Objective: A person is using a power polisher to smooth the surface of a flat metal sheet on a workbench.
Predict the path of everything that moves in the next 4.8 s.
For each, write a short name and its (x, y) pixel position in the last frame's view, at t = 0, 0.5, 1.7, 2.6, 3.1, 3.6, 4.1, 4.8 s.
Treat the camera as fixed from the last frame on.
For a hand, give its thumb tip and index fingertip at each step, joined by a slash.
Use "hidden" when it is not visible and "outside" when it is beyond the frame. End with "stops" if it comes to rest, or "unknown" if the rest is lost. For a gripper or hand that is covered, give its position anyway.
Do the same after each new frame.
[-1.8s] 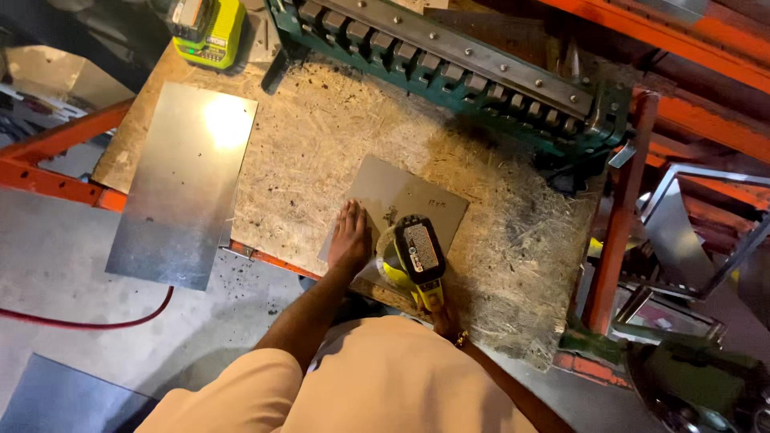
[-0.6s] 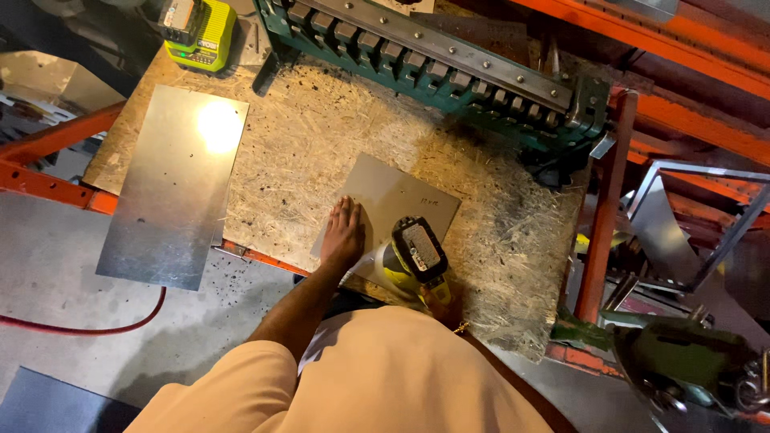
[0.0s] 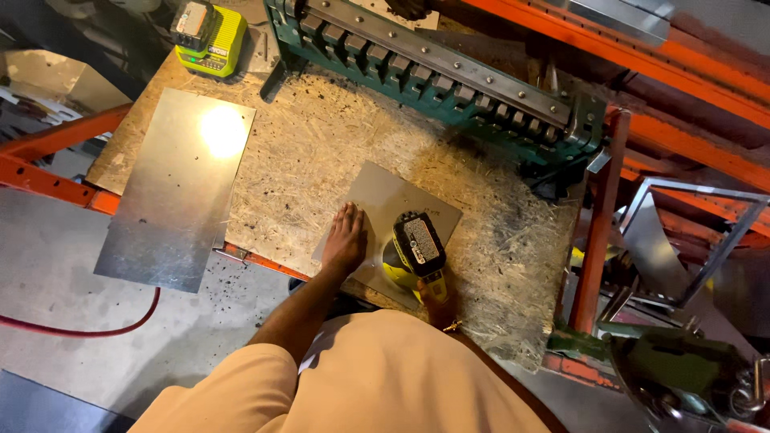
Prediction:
yellow cordless polisher: (415, 254) (414, 251) (425, 248) (435, 238) (434, 223) (426, 231) (443, 228) (427, 231)
left hand: (367, 232)/(361, 210) (366, 233)/(362, 211) (369, 235)/(362, 210) (380, 258)/(378, 215) (367, 262)/(377, 213) (360, 262)/(373, 209) stops
right hand: (416, 282)/(428, 278) (420, 282)/(435, 274) (423, 280)/(430, 271) (423, 258)/(425, 267) (426, 241)/(425, 253) (413, 251)/(417, 260) (431, 245)/(431, 256) (422, 252)/(422, 260)

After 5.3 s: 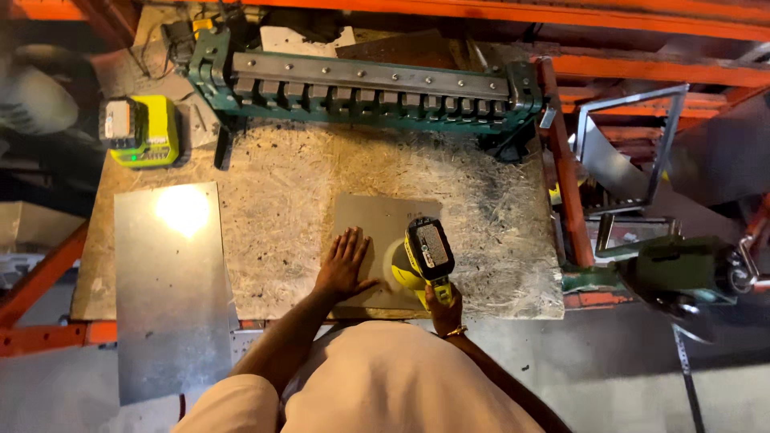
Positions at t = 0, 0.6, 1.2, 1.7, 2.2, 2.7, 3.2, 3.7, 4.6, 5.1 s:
yellow cordless polisher: (422, 259) (405, 259) (406, 247) (401, 242) (406, 220) (400, 209) (421, 213) (422, 210) (418, 239) (419, 224)
right hand: (424, 283)/(430, 284) (412, 290)/(417, 286) (413, 271)/(418, 272) (412, 269)/(418, 268) (416, 244)/(418, 253) (406, 233)/(414, 237) (424, 234)/(431, 244) (431, 231)/(436, 240) (427, 264)/(431, 270) (428, 243)/(432, 255)

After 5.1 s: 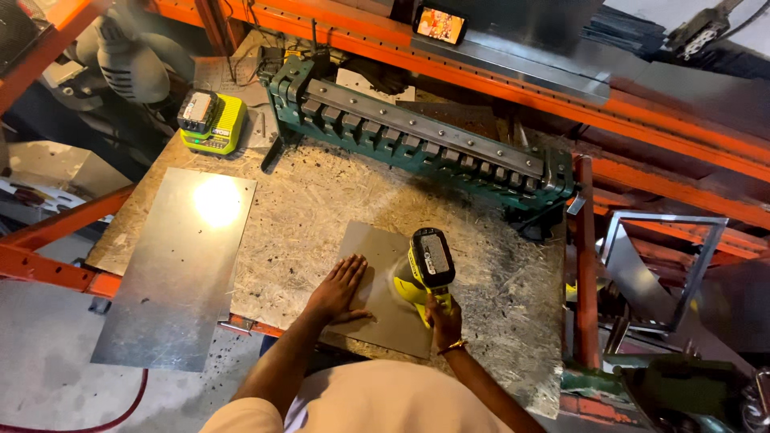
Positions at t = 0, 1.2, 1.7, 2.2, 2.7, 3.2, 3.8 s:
yellow cordless polisher: (425, 272) (428, 285) (419, 300) (416, 297) (435, 299) (423, 304) (419, 315)
right hand: (428, 293)/(429, 306) (430, 308)/(427, 331) (413, 327)/(410, 347) (413, 323)/(408, 341) (429, 322)/(420, 340) (420, 330)/(415, 345) (415, 339)/(407, 361)

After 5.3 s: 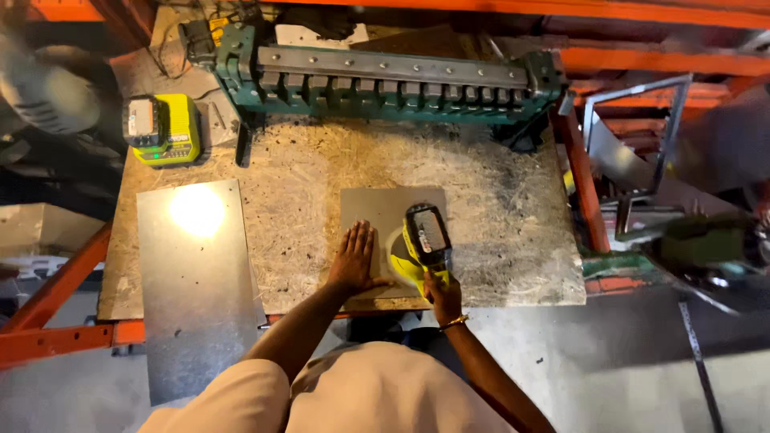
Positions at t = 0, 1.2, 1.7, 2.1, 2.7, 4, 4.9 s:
yellow cordless polisher: (421, 245) (429, 245) (433, 243) (425, 252) (423, 248) (436, 242) (446, 228)
right hand: (427, 274)/(428, 289) (432, 271)/(436, 287) (436, 267)/(435, 282) (430, 279)/(431, 293) (429, 274)/(429, 290) (437, 264)/(437, 282) (447, 251)/(445, 266)

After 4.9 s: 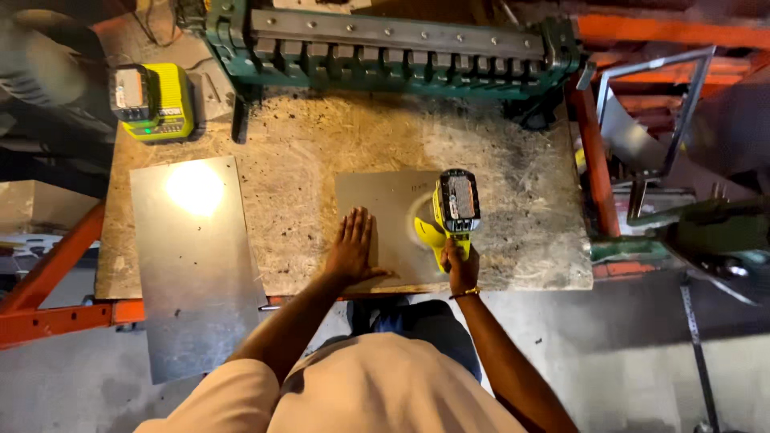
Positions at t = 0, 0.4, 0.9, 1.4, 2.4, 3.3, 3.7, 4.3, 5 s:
yellow cordless polisher: (449, 215) (448, 219) (435, 209) (421, 212) (430, 183) (387, 202) (396, 185) (375, 178) (373, 178)
left hand: (390, 279)/(371, 217) (387, 280)/(370, 219) (390, 282)/(371, 219) (393, 268)/(372, 232) (402, 276)/(354, 235) (374, 288)/(352, 234) (374, 283)/(350, 229) (372, 284)/(352, 232) (377, 279)/(349, 230)
right hand: (450, 239)/(447, 254) (450, 246)/(450, 260) (441, 228)/(443, 246) (430, 234)/(434, 243) (436, 204)/(440, 217) (397, 224)/(400, 246) (405, 203)/(404, 230) (385, 190)/(392, 222) (384, 188)/(383, 215)

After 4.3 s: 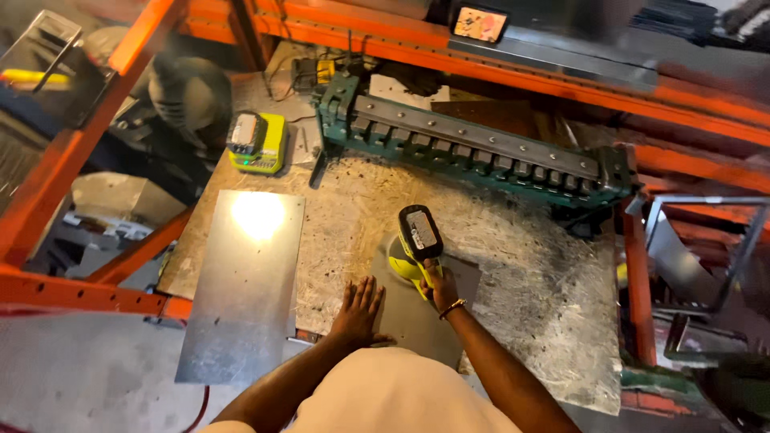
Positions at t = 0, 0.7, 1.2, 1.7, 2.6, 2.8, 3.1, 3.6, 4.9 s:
yellow cordless polisher: (416, 244) (414, 243) (423, 244) (438, 263) (472, 269) (463, 275) (466, 284) (456, 300) (475, 307)
small square dull metal sheet: (421, 301) (416, 296) (416, 296) (414, 293) (414, 297) (414, 295) (416, 295) (415, 289) (409, 289)
left hand: (388, 342)/(383, 287) (395, 339)/(381, 285) (393, 337)/(380, 284) (396, 335)/(380, 284) (397, 335)/(380, 284) (398, 335)/(380, 284) (400, 336)/(382, 284) (402, 332)/(382, 283) (399, 336)/(397, 277)
right hand: (423, 257)/(421, 288) (422, 255)/(415, 279) (432, 257)/(428, 276) (446, 278)/(440, 304) (478, 283)/(467, 308) (472, 287)/(461, 314) (474, 299)/(462, 323) (468, 318)/(456, 343) (487, 325)/(473, 349)

